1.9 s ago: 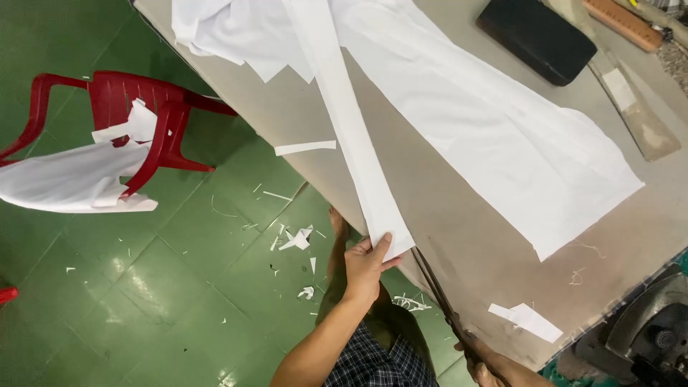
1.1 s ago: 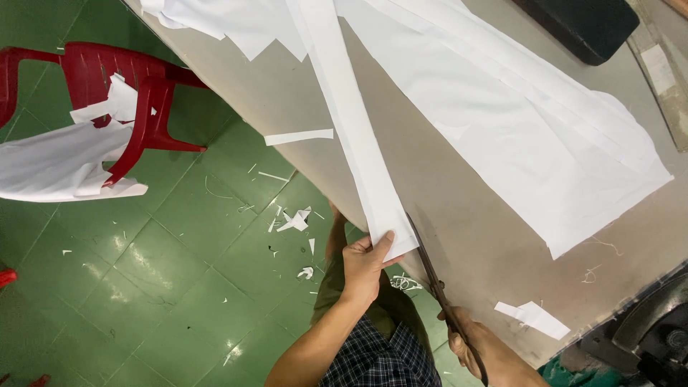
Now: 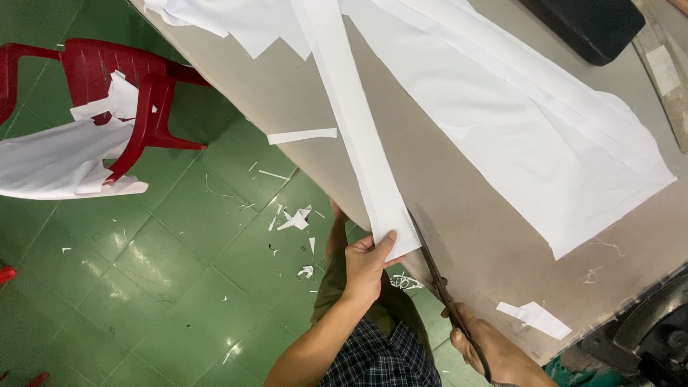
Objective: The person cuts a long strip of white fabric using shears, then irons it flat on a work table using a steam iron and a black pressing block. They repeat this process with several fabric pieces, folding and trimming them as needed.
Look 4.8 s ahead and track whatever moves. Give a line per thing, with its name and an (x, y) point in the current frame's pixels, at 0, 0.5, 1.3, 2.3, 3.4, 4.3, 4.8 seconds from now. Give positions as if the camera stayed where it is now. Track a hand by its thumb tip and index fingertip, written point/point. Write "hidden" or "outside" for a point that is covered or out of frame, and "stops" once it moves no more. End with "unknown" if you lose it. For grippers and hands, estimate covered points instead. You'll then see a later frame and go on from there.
large metal shears: (440, 284) (431, 271) (535, 251) outside stops
long white fabric strip: (356, 129) (355, 129) (363, 92) outside outside (472, 201) (458, 195)
large white fabric piece: (521, 127) (521, 127) (521, 127) (527, 119) (495, 85) (502, 89) (502, 89)
small white fabric scrap: (535, 318) (535, 318) (535, 318) (535, 318) (535, 318) (535, 318) outside
left hand: (394, 235)/(394, 230) (392, 237)/(393, 230) (404, 129)/(410, 132) (487, 98)/(494, 77) (493, 39)/outside (376, 75)/(382, 76) (307, 97)/(278, 51)
right hand: (446, 327)/(441, 309) (436, 313)/(431, 306) (513, 285)/(497, 281) outside outside (559, 327)/(587, 318) (543, 352)/(582, 366)

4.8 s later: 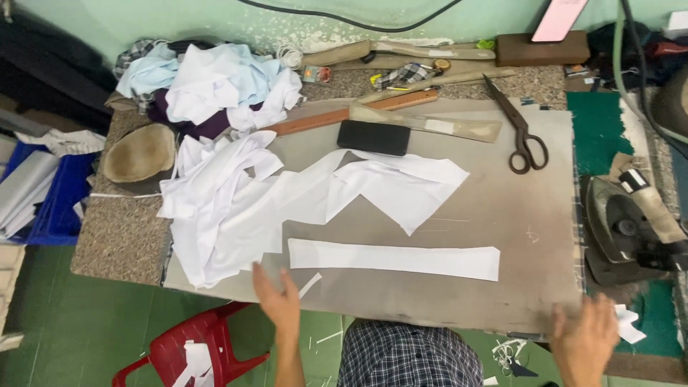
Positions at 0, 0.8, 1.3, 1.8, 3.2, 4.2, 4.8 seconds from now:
long white fabric strip: (393, 258) (401, 263) (405, 266) (368, 285) stops
black pressing block: (373, 138) (373, 138) (373, 138) (373, 138) (519, 268) (246, 259) (241, 259)
steam iron: (632, 220) (632, 220) (632, 220) (628, 226) (605, 224) (420, 265) (326, 252)
left hand: (283, 273)/(259, 265) (275, 286)/(248, 274) (341, 287)/(322, 259) (375, 181)/(376, 168) (516, 291)/(559, 259) (261, 255)/(241, 243) (257, 254)/(236, 242)
right hand: (555, 309)/(584, 298) (453, 296)/(462, 266) (440, 305)/(451, 275) (612, 216)/(639, 199) (609, 274)/(641, 210) (394, 271)/(396, 246) (286, 258)/(296, 238)

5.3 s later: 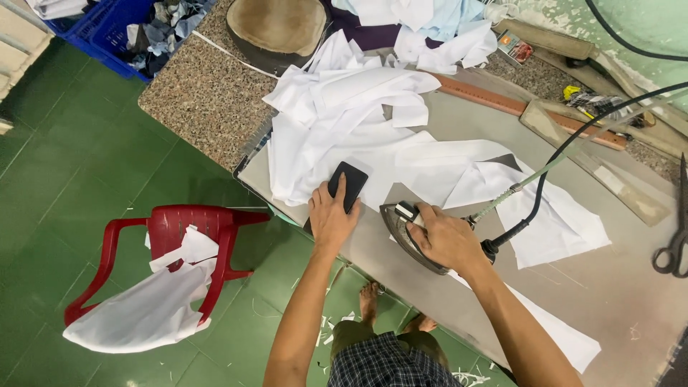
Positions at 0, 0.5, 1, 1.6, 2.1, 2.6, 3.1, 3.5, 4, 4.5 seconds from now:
black pressing block: (339, 196) (337, 196) (454, 321) (515, 319) (515, 319) (509, 301) (508, 301) (508, 303) (506, 303) (499, 300)
steam iron: (423, 236) (425, 237) (429, 239) (430, 251) (434, 256) (430, 250) (415, 237) (409, 232) (413, 239) (417, 231)
left hand: (358, 199)/(342, 176) (357, 199)/(342, 177) (470, 342)/(473, 306) (648, 348)/(618, 348) outside (520, 322)/(546, 297) (522, 335)/(542, 292) (522, 336)/(540, 295) (522, 334)/(540, 294) (358, 193)/(347, 180)
right hand: (411, 226)/(418, 208) (413, 228)/(417, 208) (406, 229)/(423, 218) (415, 239)/(431, 230) (414, 245)/(428, 233) (413, 240)/(432, 229) (399, 230)/(419, 218) (389, 224)/(409, 209) (395, 229)/(414, 217) (399, 235)/(415, 221)

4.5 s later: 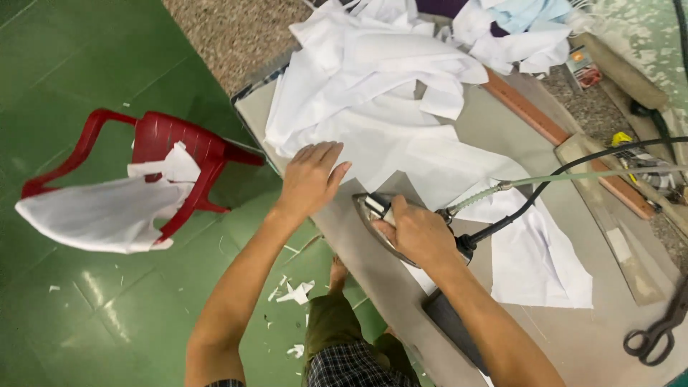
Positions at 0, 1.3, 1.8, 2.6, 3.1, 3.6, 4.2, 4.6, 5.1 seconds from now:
black pressing block: (456, 328) (458, 331) (429, 291) (385, 210) (376, 210) stops
steam iron: (398, 228) (392, 221) (434, 192) (445, 287) (468, 341) (470, 350) (469, 349) (485, 370) outside
left hand: (349, 165)/(343, 147) (464, 359)/(473, 335) (427, 312)/(455, 300) (395, 216)/(401, 202) outside outside outside outside outside
right hand: (378, 225)/(400, 216) (369, 211)/(395, 208) (399, 196)/(427, 183) (412, 283)/(433, 275) (452, 332)/(467, 325) (455, 334)/(472, 330) (449, 336)/(472, 328) (468, 352)/(487, 349) outside

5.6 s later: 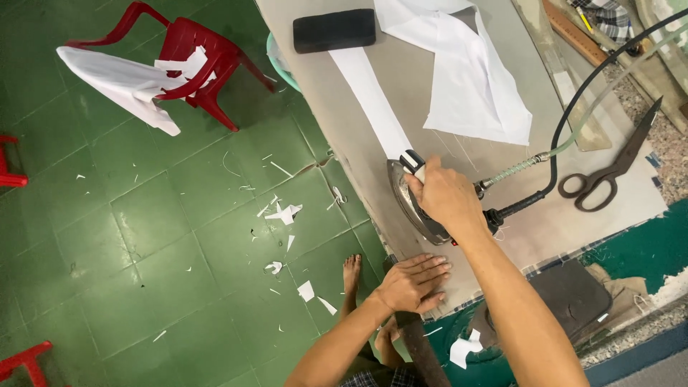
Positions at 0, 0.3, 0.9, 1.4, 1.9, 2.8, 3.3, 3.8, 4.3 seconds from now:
black pressing block: (334, 30) (334, 30) (334, 30) (334, 30) (334, 30) outside outside (340, 16) (407, 158)
steam iron: (424, 198) (423, 198) (420, 198) (417, 198) (433, 185) (398, 97) (359, 22) (398, 108) (457, 210)
left hand: (447, 295)/(449, 277) (443, 295)/(446, 277) (437, 293)/(446, 275) (432, 299)/(436, 291) (321, 157)/(322, 158) outside outside (332, 30)/(354, 3) (395, 168)/(420, 170)
right hand: (409, 179)/(431, 182) (404, 178)/(429, 178) (404, 177)/(430, 183) (401, 181)/(431, 187) (407, 173)/(429, 178) (369, 92)/(391, 90) (328, 10)/(348, 19) (370, 74)/(393, 90) (478, 195)/(496, 213)

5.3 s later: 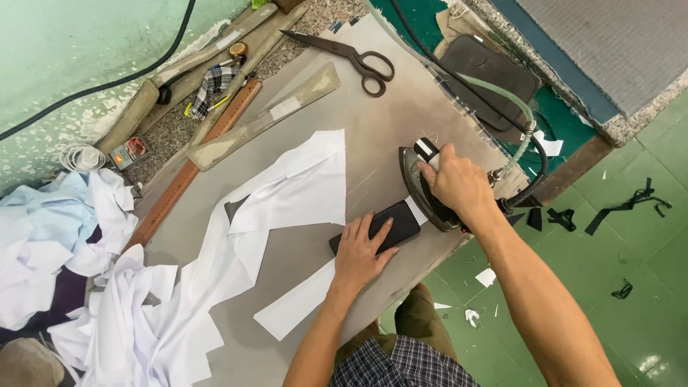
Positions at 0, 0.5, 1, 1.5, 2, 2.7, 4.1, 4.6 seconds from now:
black pressing block: (375, 232) (374, 235) (304, 310) (292, 317) (218, 374) (224, 370) (359, 241) (362, 239)
steam iron: (435, 185) (434, 189) (429, 192) (403, 215) (330, 273) (263, 331) (266, 340) (256, 350)
left hand: (397, 247)/(392, 221) (395, 247)/(391, 221) (323, 316)/(298, 287) (312, 323)/(284, 299) (232, 370)/(197, 381) (234, 372)/(200, 380) (386, 250)/(360, 236) (388, 249)/(355, 236)
right hand: (420, 164)/(445, 165) (417, 188)/(438, 176) (435, 211)/(429, 190) (405, 234)/(399, 211) (330, 295)/(324, 271) (256, 355)/(250, 327) (253, 360)/(253, 332) (245, 372)/(242, 342)

